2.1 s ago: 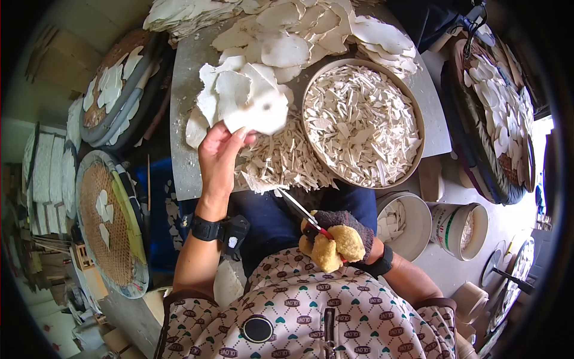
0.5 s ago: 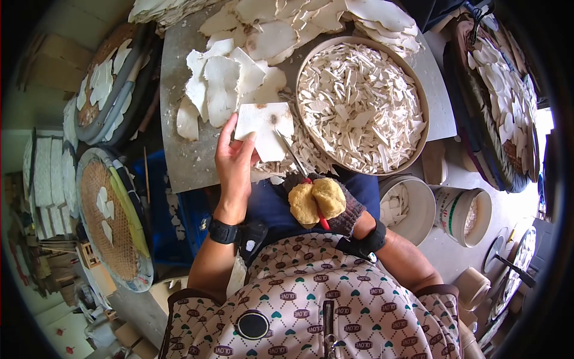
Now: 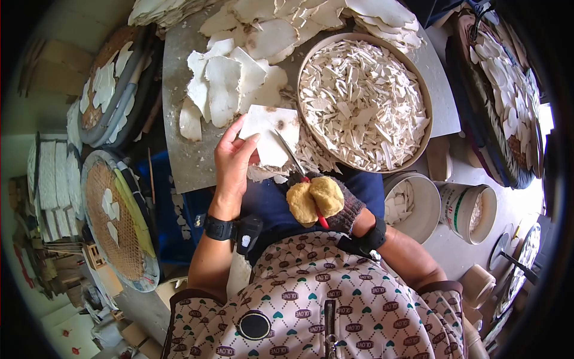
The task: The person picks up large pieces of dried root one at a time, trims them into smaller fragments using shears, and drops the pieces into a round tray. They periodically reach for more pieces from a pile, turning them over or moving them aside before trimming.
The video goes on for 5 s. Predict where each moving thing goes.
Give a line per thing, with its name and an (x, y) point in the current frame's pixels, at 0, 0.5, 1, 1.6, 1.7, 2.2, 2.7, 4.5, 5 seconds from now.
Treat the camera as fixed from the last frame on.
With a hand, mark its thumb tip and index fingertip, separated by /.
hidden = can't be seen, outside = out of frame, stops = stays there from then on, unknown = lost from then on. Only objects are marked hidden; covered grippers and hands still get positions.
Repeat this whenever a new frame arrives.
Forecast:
shears with yellow padded handles: (305, 178) (290, 174) (286, 169) (287, 184) (289, 176) (290, 174) (290, 183) (288, 224) (284, 225)
white root slice with dark spot: (272, 133) (264, 142) (254, 145) (221, 137) (226, 137) (244, 151) (243, 163) (176, 208) hidden
left hand: (257, 137)/(248, 118) (251, 143)/(244, 122) (247, 145)/(241, 128) (211, 142)/(193, 134) (216, 142)/(200, 131) (238, 151)/(231, 135) (239, 162)/(244, 146) (181, 217)/(179, 206) (159, 239)/(155, 229)
right hand: (302, 210)/(295, 197) (287, 207)/(280, 190) (282, 192)/(275, 178) (288, 203)/(284, 195) (286, 197)/(279, 193) (293, 204)/(282, 185) (300, 203)/(287, 195) (300, 249)/(290, 227) (292, 242)/(280, 224)

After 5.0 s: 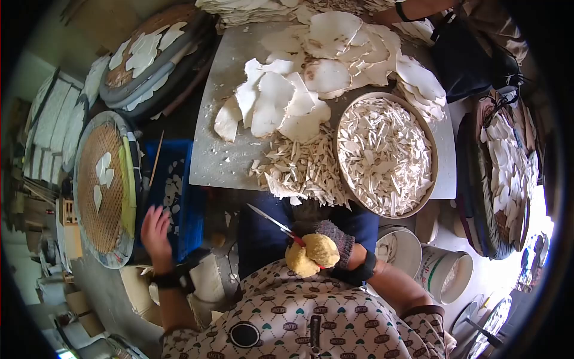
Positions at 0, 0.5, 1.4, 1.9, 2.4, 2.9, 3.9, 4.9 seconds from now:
shears with yellow padded handles: (298, 240) (319, 226) (340, 203) (365, 212) (365, 212) (362, 211) (368, 214) (362, 212)
long oval white root slice: (272, 103) (274, 93) (317, 177) (344, 175) (346, 182) (340, 188) (340, 189) (353, 149)
left hand: (159, 220)/(157, 209) (269, 114)/(255, 108) (304, 186)/(292, 157) (331, 179)/(330, 151) (334, 183)/(337, 159) (329, 190)/(334, 166) (320, 184)/(327, 155) (348, 167)/(331, 132)
right hand: (301, 257)/(295, 238) (315, 240)/(314, 228) (327, 226)/(324, 214) (351, 239)/(351, 222) (351, 235)/(350, 221) (347, 235)/(346, 221) (362, 232)/(357, 220) (356, 229)/(351, 218)

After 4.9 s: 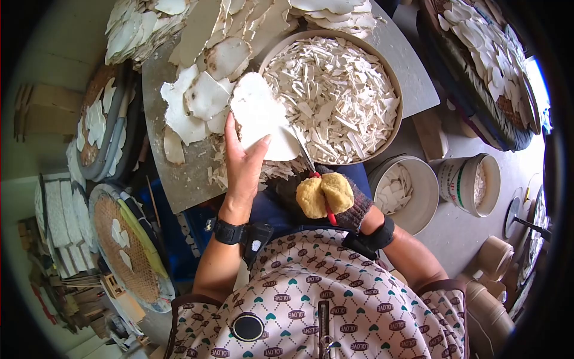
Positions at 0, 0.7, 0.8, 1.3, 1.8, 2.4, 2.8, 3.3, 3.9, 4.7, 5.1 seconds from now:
shears with yellow padded handles: (315, 174) (309, 177) (303, 182) (293, 190) (290, 176) (281, 182) (274, 176) (271, 180) (269, 188) (261, 204) (265, 208)
long oval white root slice: (262, 118) (234, 127) (238, 157) (232, 159) (232, 138) (251, 145) (241, 161) (233, 169) (227, 174) (207, 189) (101, 237)
left hand: (268, 138)/(239, 112) (247, 147)/(246, 130) (236, 150)/(237, 142) (226, 150)/(227, 145) (231, 161)/(226, 148) (237, 160)/(224, 138) (237, 161)/(230, 139) (229, 171)/(221, 154) (220, 174)/(217, 158) (204, 191)/(193, 170) (109, 230)/(107, 224)
right hand: (316, 195)/(306, 185) (318, 193)/(306, 187) (318, 194)/(302, 189) (310, 200)/(294, 194) (291, 204)/(280, 194) (288, 196)/(276, 196) (277, 209)/(265, 192) (274, 208)/(264, 196) (274, 210)/(264, 201) (268, 219)/(262, 218) (276, 225)/(269, 215)

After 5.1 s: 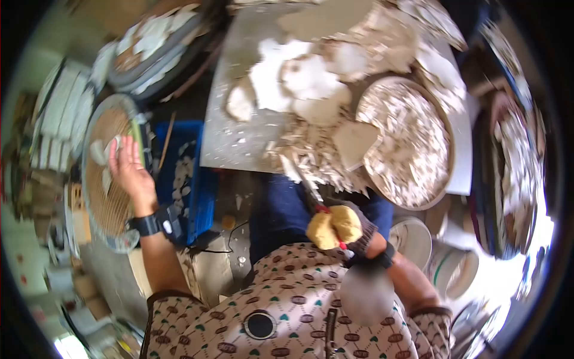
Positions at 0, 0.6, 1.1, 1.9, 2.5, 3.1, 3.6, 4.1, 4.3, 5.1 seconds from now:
shears with yellow padded handles: (321, 208) (350, 223) (357, 187) (353, 187) (345, 195) (341, 200) (340, 190) (349, 191) (351, 189) (346, 187)
brown-edged half root slice: (354, 143) (348, 136) (334, 141) (328, 142) (320, 136) (318, 136) (311, 142) (313, 134) (312, 145) (317, 151)
left hand: (130, 146)/(129, 138) (341, 130)/(341, 121) (328, 149)/(329, 140) (331, 154)/(327, 142) (321, 143)/(308, 115) (313, 140)/(313, 123) (301, 146)/(321, 146) (311, 145)/(315, 134) (310, 151)/(303, 130) (318, 156)/(309, 133)
right hand: (326, 228)/(320, 216) (347, 231)/(342, 218) (367, 198)/(355, 192) (349, 209)/(341, 195) (347, 208)/(334, 203) (349, 208)/(338, 204) (352, 203)/(335, 197) (357, 205)/(344, 198) (341, 214)/(337, 199) (334, 219)/(330, 199)

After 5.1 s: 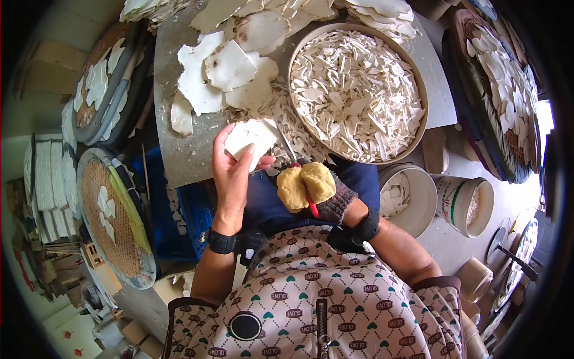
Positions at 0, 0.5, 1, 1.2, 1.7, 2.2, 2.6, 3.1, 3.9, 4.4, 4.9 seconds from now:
shears with yellow padded handles: (297, 166) (296, 166) (291, 168) (293, 170) (289, 163) (292, 167) (294, 171) (296, 173) (291, 170) (289, 176) (299, 174)
brown-edged half root slice: (251, 141) (253, 141) (248, 136) (248, 139) (252, 140) (255, 145) (253, 149) (251, 151) (159, 176) hidden hidden
squarish root slice with brown marks: (230, 66) (230, 66) (230, 66) (230, 66) (230, 66) (230, 66) (230, 66) (230, 66) (230, 66) (229, 65) (218, 115)
left hand: (251, 147)/(236, 126) (246, 146)/(232, 123) (244, 144)/(235, 124) (245, 145)/(237, 125) (244, 143)/(240, 123) (248, 144)/(248, 124) (246, 145)/(245, 131) (243, 147)/(248, 130) (159, 182)/(153, 174) (221, 81)/(201, 78) (190, 131)/(199, 122)
right hand: (294, 205)/(285, 184) (294, 197)/(284, 185) (288, 210)/(280, 188) (289, 210)/(282, 187) (287, 200)/(278, 181) (289, 195)/(281, 181) (293, 211)/(287, 187) (297, 199)/(291, 191) (294, 184)/(282, 183) (295, 198)/(285, 186) (305, 188)/(292, 187)

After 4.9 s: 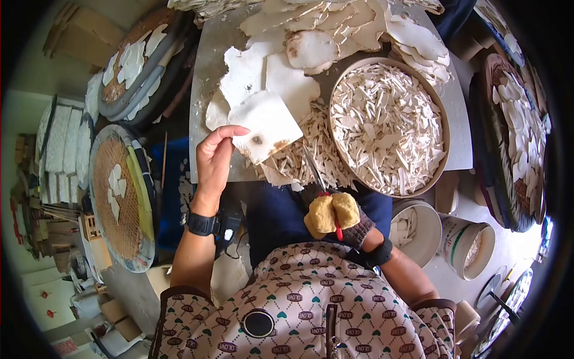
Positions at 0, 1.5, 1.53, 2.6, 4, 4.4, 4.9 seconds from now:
shears with yellow padded handles: (324, 194) (311, 203) (312, 203) (320, 207) (321, 202) (322, 207) (327, 205)
round brown-stained root slice: (311, 48) (311, 48) (311, 48) (169, 236) hidden hidden hidden
large jagged white root slice: (244, 74) (244, 74) (244, 74) (244, 74) (199, 96) (239, 98) (287, 120)
left hand: (233, 134)/(244, 128) (181, 195)/(177, 183) (187, 174)/(186, 163) (184, 247)/(177, 245) (185, 125)/(184, 111) (205, 128)/(204, 111) (243, 136)/(259, 140)
right hand: (328, 208)/(315, 205) (315, 221)/(308, 213) (317, 221)/(310, 213) (322, 224)/(316, 215) (321, 228)/(318, 215) (322, 236)/(320, 218) (326, 229)/(324, 213)

